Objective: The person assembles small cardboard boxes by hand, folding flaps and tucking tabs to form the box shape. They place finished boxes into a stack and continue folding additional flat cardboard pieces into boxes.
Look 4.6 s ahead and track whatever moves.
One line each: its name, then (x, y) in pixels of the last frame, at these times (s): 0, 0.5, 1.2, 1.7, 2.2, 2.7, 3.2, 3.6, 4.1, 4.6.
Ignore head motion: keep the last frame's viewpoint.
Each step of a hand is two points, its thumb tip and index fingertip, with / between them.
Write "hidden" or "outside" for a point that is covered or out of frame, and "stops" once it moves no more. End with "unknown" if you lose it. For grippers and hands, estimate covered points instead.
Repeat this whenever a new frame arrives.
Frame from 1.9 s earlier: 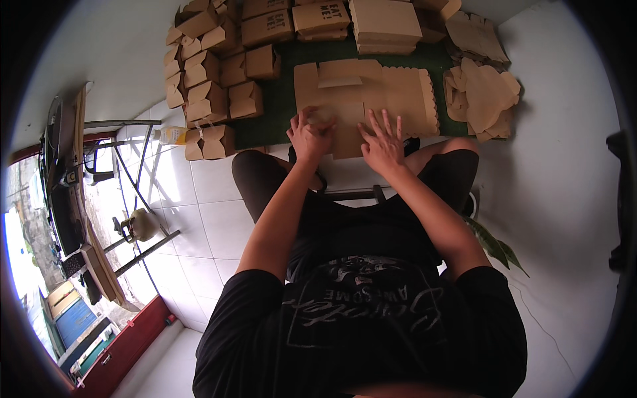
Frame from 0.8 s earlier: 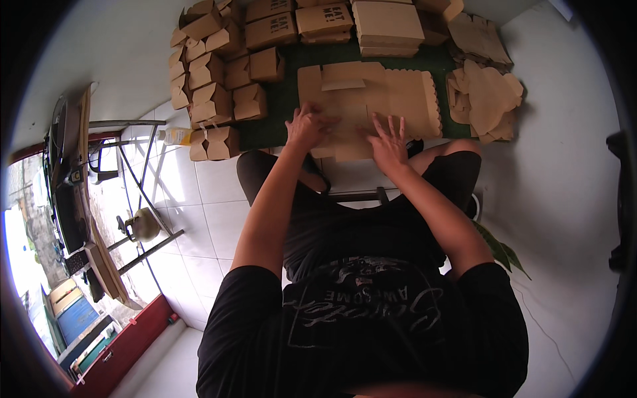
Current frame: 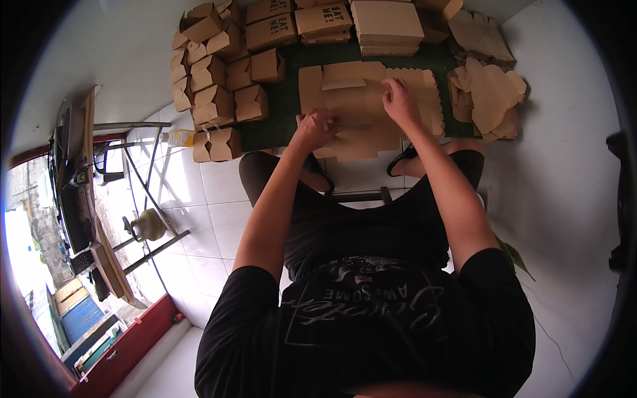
left hand: (338, 132)/(338, 122) (344, 148)/(343, 139) (360, 126)/(360, 85) (359, 126)/(361, 90) (359, 126)/(361, 88) (361, 126)/(356, 82) (360, 126)/(350, 79) (361, 126)/(358, 81) (361, 126)/(363, 86) (360, 128)/(363, 87)
right hand: (383, 94)/(384, 81) (371, 96)/(371, 63) (374, 95)/(370, 65) (367, 87)/(374, 61) (365, 83)/(373, 63) (372, 82)/(369, 70) (373, 83)/(369, 73) (378, 90)/(368, 82) (381, 101)/(370, 87) (379, 100)/(369, 86)

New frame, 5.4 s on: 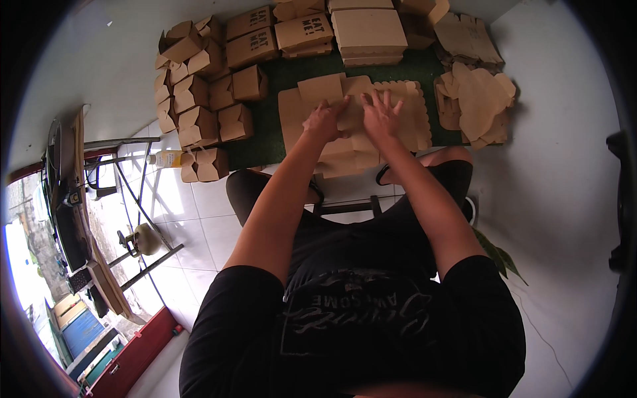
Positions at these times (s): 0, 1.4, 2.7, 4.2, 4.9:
left hand: (347, 138)/(349, 98) (346, 137)/(346, 94) (346, 151)/(349, 131) (356, 147)/(351, 136) (356, 148)/(347, 136)
right hand: (368, 112)/(361, 95) (361, 121)/(357, 91) (378, 151)/(371, 143) (369, 145)/(372, 130) (363, 145)/(373, 122)

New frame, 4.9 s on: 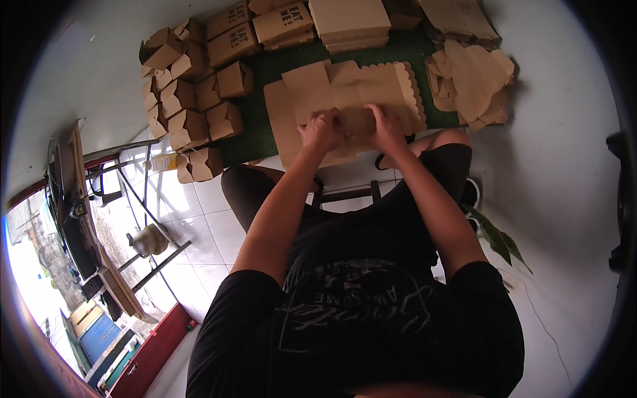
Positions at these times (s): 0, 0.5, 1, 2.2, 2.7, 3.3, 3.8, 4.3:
left hand: (349, 135)/(339, 124) (348, 136)/(339, 122) (341, 134)/(340, 110) (293, 130)/(275, 118) (299, 120)/(284, 98) (283, 122)/(274, 107) (288, 128)/(273, 111) (290, 141)/(268, 120)
right hand: (356, 132)/(364, 107) (364, 131)/(363, 107) (364, 130)/(365, 110) (372, 132)/(374, 127) (368, 139)/(366, 134) (370, 136)/(369, 133) (379, 126)/(380, 123) (392, 120)/(394, 117)

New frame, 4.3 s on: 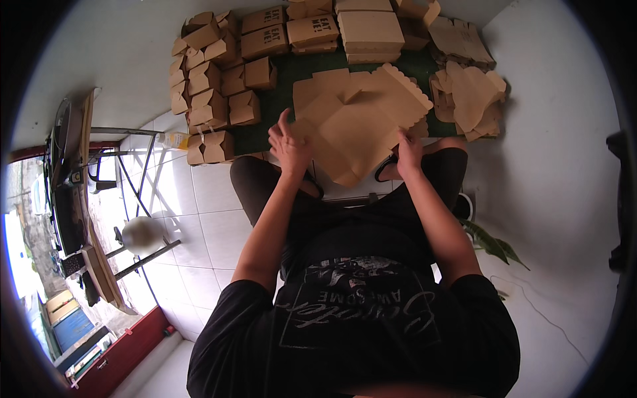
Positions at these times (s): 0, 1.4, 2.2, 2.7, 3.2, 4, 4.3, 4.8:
flat cardboard box blank with scalloped edge: (355, 122) (339, 124) stops
left hand: (303, 137)/(287, 113) (330, 114)/(325, 90) (337, 98)/(328, 89) (352, 111)/(344, 91) (352, 111)/(345, 90) (357, 108)/(355, 90) (356, 108)/(358, 93) (354, 108)/(363, 98)
right hand: (396, 130)/(398, 128) (377, 139)/(378, 140) (369, 100)/(358, 83) (363, 104)/(352, 87) (369, 95)/(356, 86) (383, 93)/(378, 82) (387, 95)/(376, 85) (388, 106)/(375, 94)

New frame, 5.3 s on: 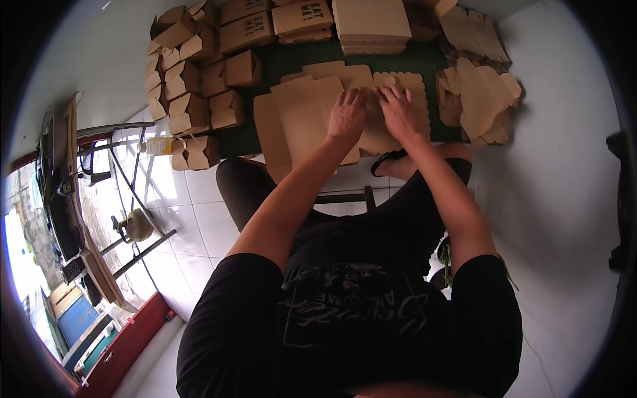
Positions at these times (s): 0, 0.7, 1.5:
right hand: (385, 104)/(376, 88) (375, 107)/(373, 87) (370, 111)/(368, 88)

